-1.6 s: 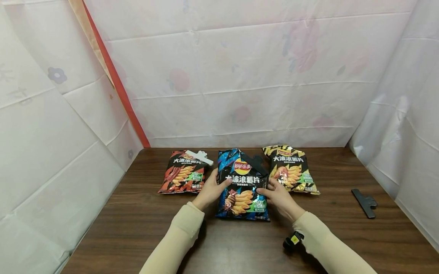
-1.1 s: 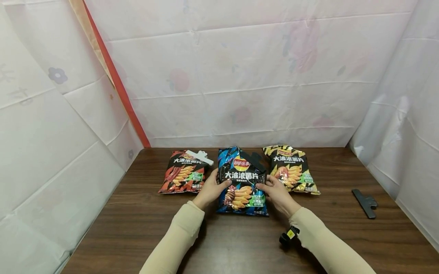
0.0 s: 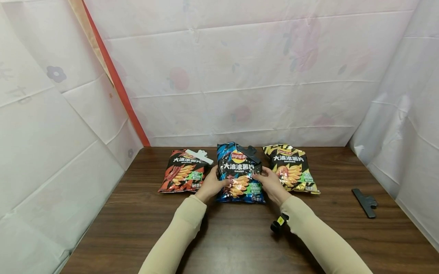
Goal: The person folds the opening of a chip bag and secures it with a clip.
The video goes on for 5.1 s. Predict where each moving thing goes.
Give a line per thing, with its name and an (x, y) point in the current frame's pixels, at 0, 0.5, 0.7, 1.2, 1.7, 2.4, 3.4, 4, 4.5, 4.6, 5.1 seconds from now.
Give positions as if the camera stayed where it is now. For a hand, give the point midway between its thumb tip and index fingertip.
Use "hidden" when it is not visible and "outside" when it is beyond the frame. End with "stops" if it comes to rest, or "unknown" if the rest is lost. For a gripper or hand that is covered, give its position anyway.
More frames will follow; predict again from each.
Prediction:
left hand: (219, 172) (220, 170) (220, 169) (220, 167) (219, 166) (219, 165) (221, 162) (239, 160) (261, 166) (264, 167) (272, 168)
right hand: (252, 171) (252, 169) (252, 168) (251, 168) (251, 168) (249, 168) (252, 164) (276, 154) (300, 155) (302, 156) (305, 161)

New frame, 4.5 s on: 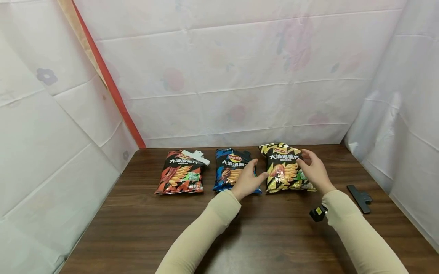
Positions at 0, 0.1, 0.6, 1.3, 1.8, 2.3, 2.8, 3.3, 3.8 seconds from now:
left hand: (257, 165) (261, 166) (268, 167) (268, 169) (269, 169) (269, 169) (270, 171) (271, 174) (268, 176)
right hand: (295, 153) (298, 155) (301, 160) (299, 164) (299, 165) unknown

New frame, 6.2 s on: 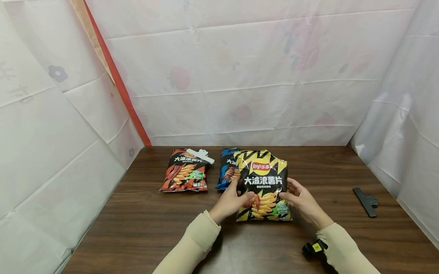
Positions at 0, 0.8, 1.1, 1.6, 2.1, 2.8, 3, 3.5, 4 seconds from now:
yellow and black chip bag: (263, 186) (251, 188) (249, 189) (249, 189) (249, 190) (248, 191) (249, 190) (248, 189) hidden
left hand: (240, 182) (228, 177) (225, 177) (226, 177) (226, 178) (227, 179) (226, 179) (225, 174) unknown
right hand: (275, 186) (263, 189) (262, 190) (264, 184) (267, 172) stops

